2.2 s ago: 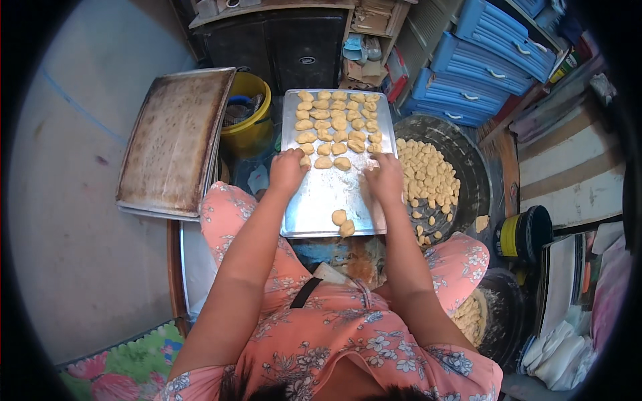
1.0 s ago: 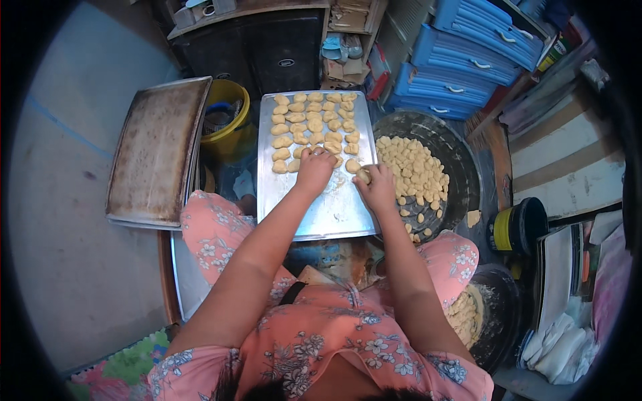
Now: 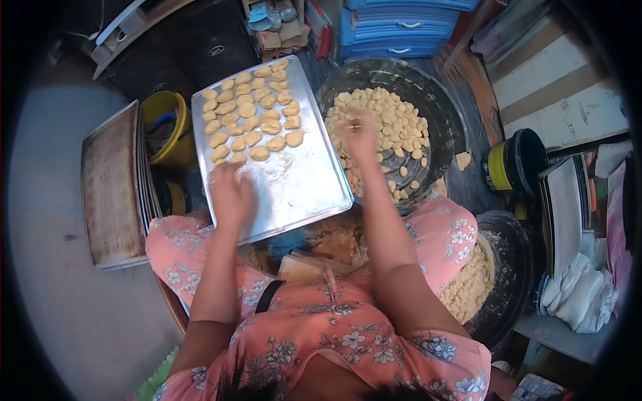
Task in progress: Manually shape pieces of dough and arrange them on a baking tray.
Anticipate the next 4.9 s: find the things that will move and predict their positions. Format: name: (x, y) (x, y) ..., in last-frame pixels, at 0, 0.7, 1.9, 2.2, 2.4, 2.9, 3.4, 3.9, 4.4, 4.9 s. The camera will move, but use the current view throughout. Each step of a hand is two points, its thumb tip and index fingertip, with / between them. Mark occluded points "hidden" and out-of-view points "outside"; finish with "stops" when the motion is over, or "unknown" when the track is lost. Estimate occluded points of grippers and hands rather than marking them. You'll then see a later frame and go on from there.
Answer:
oval dough piece: (267, 184) (228, 186) stops
handful of dough pieces: hidden hidden (253, 201) (249, 209) (248, 201) (242, 191) (249, 197) (257, 199) (258, 204) (224, 218)
oval dough piece: hidden hidden (259, 184) (254, 171) (254, 173) (252, 174) (246, 178) stops
left hand: (245, 176)/(241, 165) (353, 194)/(348, 178) (233, 190)/(245, 180) (231, 198)/(239, 192) (232, 188)/(240, 184) (226, 181)/(231, 174) (235, 181)/(243, 177) (243, 187)/(248, 181) (248, 194)/(252, 183) (220, 210)/(220, 193)
right hand: (336, 124)/(345, 109) (359, 150)/(363, 140) (260, 179)/(260, 172) (253, 175)/(254, 166) (273, 158)/(276, 149) (257, 176)/(249, 169) (260, 180)/(253, 161) (289, 172)/(284, 159) (302, 154)/(306, 144) (257, 192)/(257, 185)

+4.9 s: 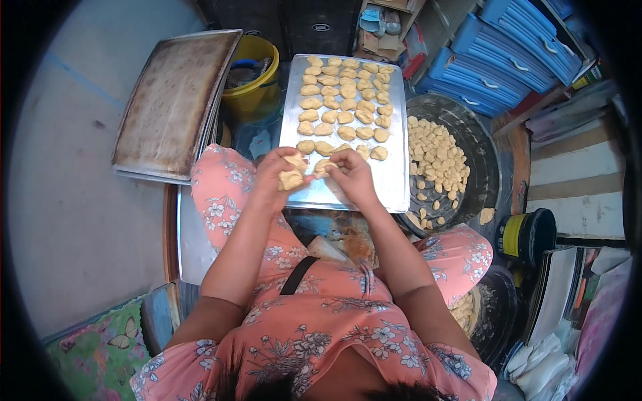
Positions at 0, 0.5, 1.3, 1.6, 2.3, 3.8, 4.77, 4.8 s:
handful of dough pieces: (292, 173) (306, 191) (309, 181) (319, 177) hidden hidden hidden hidden
oval dough piece: hidden hidden (357, 167) (345, 169) (381, 169) hidden (382, 168) (382, 168)
left hand: (293, 164)/(297, 149) (311, 174)/(315, 162) (315, 171)/(319, 162) (318, 174)/(318, 150) (360, 175)/(368, 166) (320, 169)/(322, 163) (329, 165)/(329, 150) (327, 164)/(327, 149)
right hand: (328, 164)/(329, 158) (324, 173)/(321, 157) (363, 159)/(363, 150) (347, 172)/(344, 161) (387, 176)/(381, 162) (356, 151)/(357, 146) (387, 141)/(391, 127) (388, 133)/(392, 119)

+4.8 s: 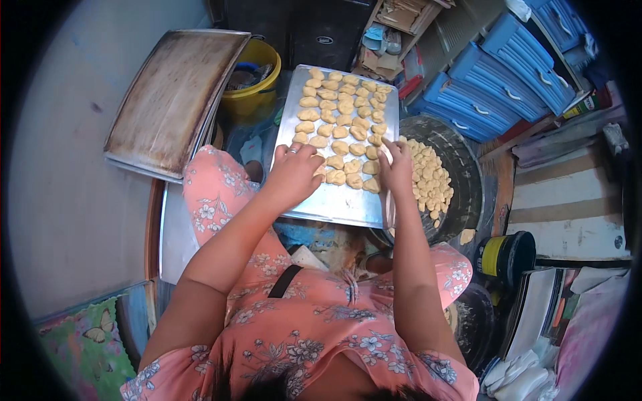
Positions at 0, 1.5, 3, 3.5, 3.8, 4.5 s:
clump of dough pieces: hidden hidden (431, 198) (445, 191) (417, 177) (272, 206)
left hand: (319, 176)/(321, 162) (270, 188)/(262, 155) (297, 183)/(298, 173) (306, 181)/(307, 169) (360, 187)/(358, 171) (265, 186)/(273, 188)
right hand: (379, 151)/(385, 138) (267, 165)/(268, 132) (424, 197)/(429, 196) (450, 194)/(455, 196) (423, 180)/(427, 174) (297, 195)/(297, 188)

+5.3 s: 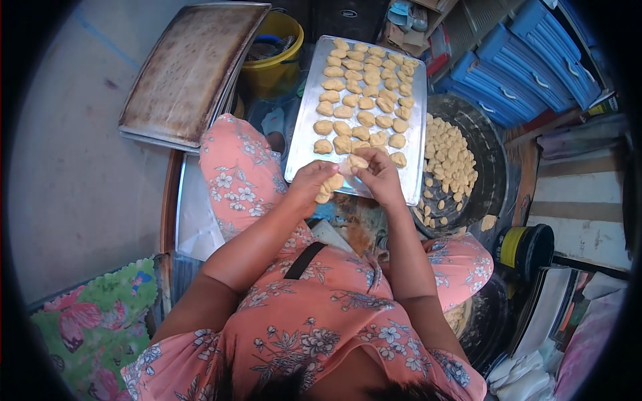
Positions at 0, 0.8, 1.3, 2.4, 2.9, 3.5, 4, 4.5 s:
clump of dough pieces: (329, 186) (329, 184) (346, 183) hidden hidden hidden hidden hidden
left hand: (335, 162)/(336, 167) (335, 175)/(337, 162) (344, 170)/(350, 157) (377, 184)/(385, 173) (357, 169)/(362, 164) (342, 171)/(346, 168) (345, 152)/(346, 129) (357, 172)/(358, 162)
right hand: (349, 171)/(351, 155) (364, 180)/(362, 162) (379, 178)/(382, 170) (400, 179)/(397, 171) (380, 160)/(384, 145) (375, 142)/(379, 135) (349, 169)/(349, 150) (400, 170)/(402, 155)

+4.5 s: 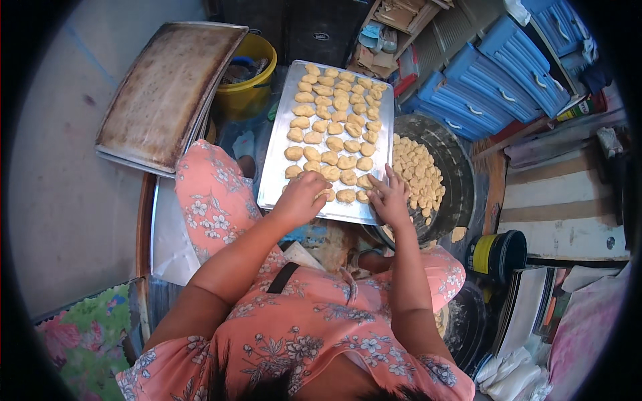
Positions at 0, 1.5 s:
left hand: (327, 195)/(328, 186) (184, 277)/(180, 282)
right hand: (369, 190)/(370, 176) (167, 257)/(159, 246)

